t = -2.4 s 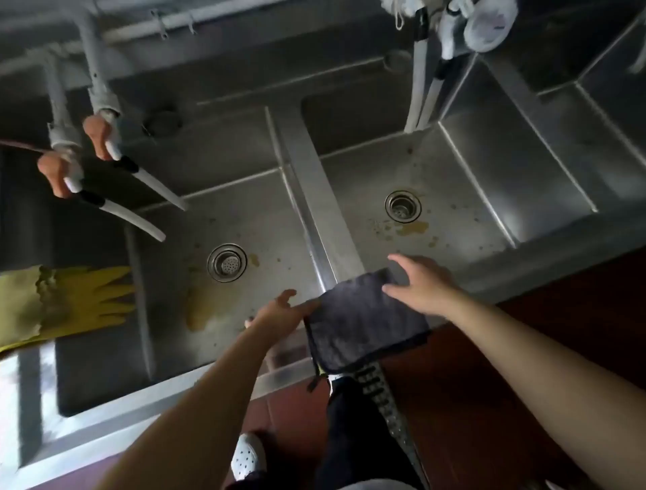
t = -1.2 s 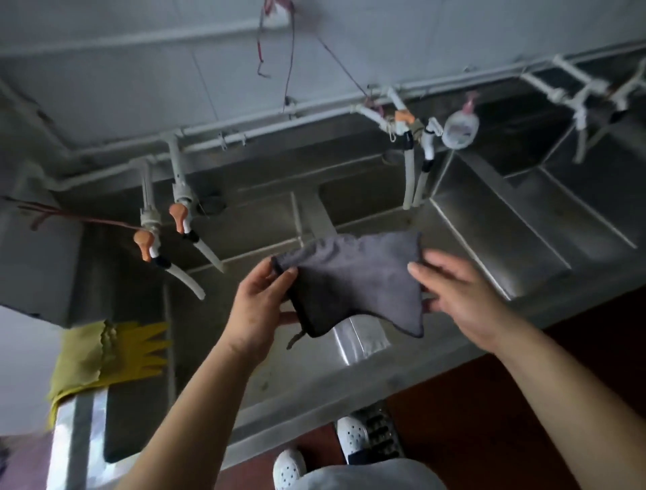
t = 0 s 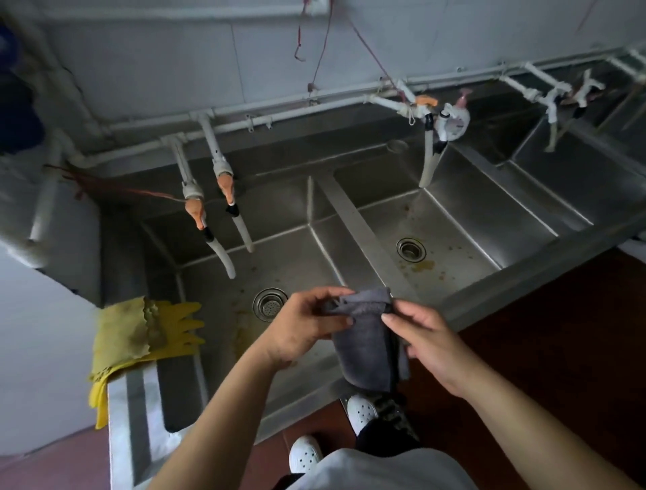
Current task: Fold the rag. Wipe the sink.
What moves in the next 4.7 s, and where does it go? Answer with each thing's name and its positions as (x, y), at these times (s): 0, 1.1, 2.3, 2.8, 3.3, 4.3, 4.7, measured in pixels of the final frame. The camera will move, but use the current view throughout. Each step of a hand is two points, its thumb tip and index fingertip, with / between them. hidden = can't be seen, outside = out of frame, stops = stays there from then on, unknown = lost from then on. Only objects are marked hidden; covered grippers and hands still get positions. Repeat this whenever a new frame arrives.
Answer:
dark gray rag: (365, 338) (322, 279) (257, 258) (245, 260) (298, 285) (325, 295) (335, 337)
left hand: (351, 323)/(355, 296) (325, 294)/(316, 289) (272, 277)/(257, 263) (271, 250)/(247, 253) (316, 294)/(308, 280) (340, 309)/(338, 292) (342, 357)/(346, 354)
right hand: (384, 316)/(367, 303) (325, 275)/(321, 273) (320, 224)/(318, 204) (320, 224)/(318, 203) (320, 223)/(319, 205) (318, 224)/(317, 205) (324, 235)/(315, 211)

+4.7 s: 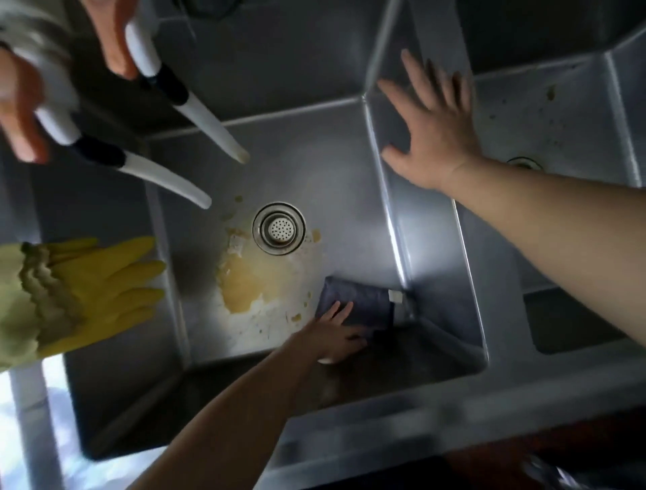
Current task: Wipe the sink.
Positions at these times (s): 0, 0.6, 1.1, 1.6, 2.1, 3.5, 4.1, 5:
dark gray rag: (358, 303) (340, 316) (343, 307) (335, 303) (361, 312) (323, 308) (294, 180) (213, 320)
left hand: (361, 340)/(366, 328) (263, 372)/(253, 341) (213, 414)/(147, 411) (207, 413)/(146, 439) (214, 413)/(153, 433) (221, 415)/(189, 412) (218, 418)/(179, 414) (220, 414)/(175, 414)
right hand: (387, 156)/(385, 93) (341, 342)/(350, 309) (337, 339)/(336, 306) (347, 315)/(334, 283) (373, 320)/(348, 298) (324, 320)/(297, 309) (299, 184)/(289, 163) (224, 343)/(199, 323)

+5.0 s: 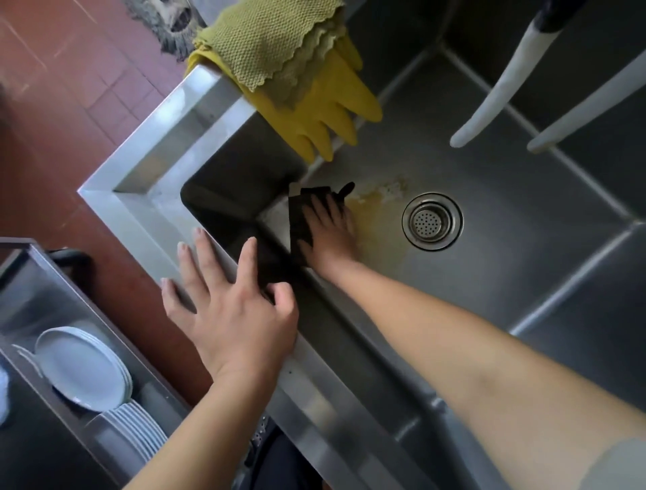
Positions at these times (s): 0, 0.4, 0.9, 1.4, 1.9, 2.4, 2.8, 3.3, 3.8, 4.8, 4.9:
dark gray rag: (315, 217) (327, 204) (364, 171) (392, 225) (333, 239) (486, 240) (371, 191) (323, 242) (284, 215) (450, 402) (450, 402)
left hand: (276, 286)/(251, 244) (274, 289)/(249, 244) (274, 290)/(252, 248) (273, 288)/(254, 250) (274, 287)/(254, 253) (275, 291)/(261, 261) (275, 291)/(262, 260) (277, 290)/(264, 264) (276, 291)/(266, 268) (290, 294)/(252, 250) (307, 305)/(290, 245)
right hand: (302, 240)/(305, 207) (309, 229)/(311, 198) (325, 192)/(348, 163) (381, 259)/(375, 226) (317, 277)/(311, 246) (438, 242)/(470, 228) (348, 223)/(356, 189) (320, 281)/(305, 253) (278, 245)/(263, 211) (522, 403)/(522, 351) (623, 457)/outside

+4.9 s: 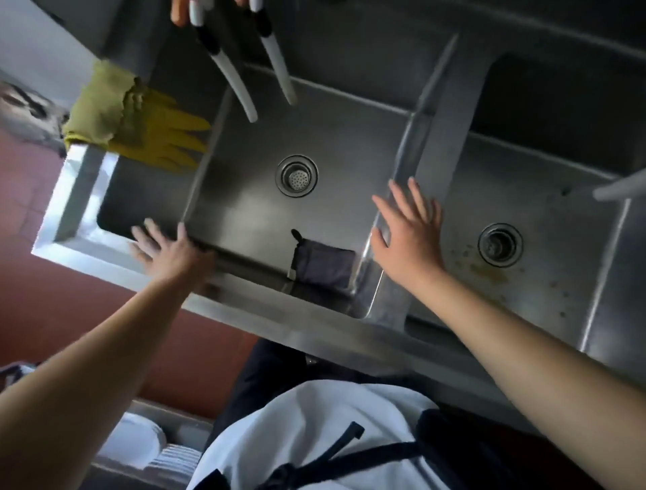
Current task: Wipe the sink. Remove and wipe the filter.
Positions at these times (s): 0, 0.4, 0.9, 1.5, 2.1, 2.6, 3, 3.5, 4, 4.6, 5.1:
dark gray rag: (324, 265) (322, 256) (319, 253) (336, 160) (329, 177) (320, 213) (312, 213) (300, 208) (294, 192) (313, 197) (299, 199)
left hand: (210, 254)/(184, 225) (312, 268)/(322, 259) (307, 281)/(332, 272) (330, 178)/(345, 163) (292, 171)/(289, 150) (286, 167)/(286, 165) (286, 171)/(282, 167) (285, 167)/(278, 162) (287, 174)/(283, 164) (293, 179)/(299, 162) (288, 164)/(294, 161)
right hand: (377, 230)/(376, 197) (350, 272)/(364, 234) (312, 241)/(332, 215) (323, 208)/(347, 191) (319, 190)/(335, 172) (308, 228)/(317, 205) (318, 208)/(342, 194) (310, 204)/(297, 190) (300, 180)/(310, 179) (294, 205)/(297, 185) (292, 191)/(287, 181)

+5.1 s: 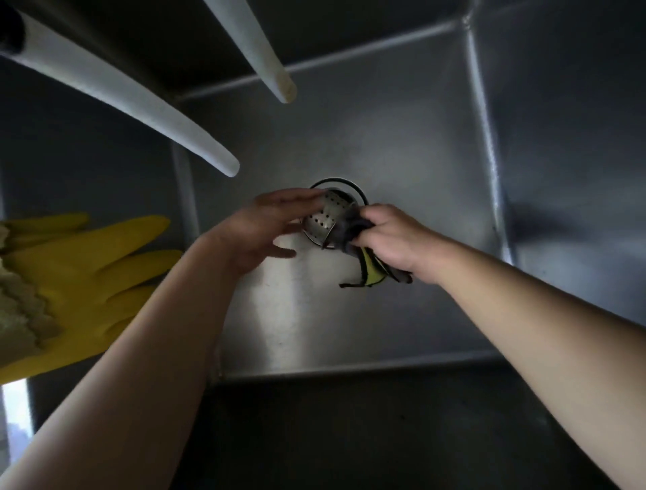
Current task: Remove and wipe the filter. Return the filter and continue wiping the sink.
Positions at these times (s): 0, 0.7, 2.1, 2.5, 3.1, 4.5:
dark gray rag: (368, 253) (422, 276) (396, 282) (396, 282) (392, 188) (489, 211)
perforated metal drain filter: (327, 218) (382, 251) (334, 210) (334, 215) stops
left hand: (325, 209)/(327, 196) (373, 274)/(376, 239) (341, 233)/(313, 196) (326, 249)/(293, 205) (415, 239)/(401, 193) (492, 231)/(483, 182)
right hand: (349, 246)/(333, 233) (403, 257)/(394, 260) (358, 205)/(354, 205) (369, 218)/(366, 213) outside outside

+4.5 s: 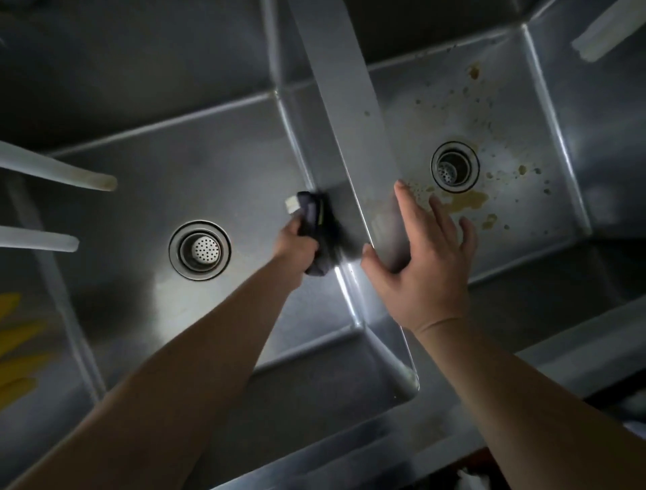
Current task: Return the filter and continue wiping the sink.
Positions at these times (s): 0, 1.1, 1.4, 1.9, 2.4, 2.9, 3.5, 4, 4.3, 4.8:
dark gray rag: (314, 232) (340, 31) (363, 69) (446, 321) (452, 442) (439, 451) (519, 409) outside outside outside
left hand: (314, 249)/(308, 211) (373, 48)/(381, 23) (377, 105)/(385, 51) (449, 359)/(468, 299) outside/(485, 436) outside outside/(454, 451) (585, 409)/(573, 346) (601, 394)/(569, 345) outside
right hand: (369, 245)/(405, 185) (375, 231)/(407, 186) (384, 230)/(400, 184) (530, 383)/(514, 325) (507, 475)/(481, 409) outside/(391, 458) (513, 455)/(485, 406) outside outside outside

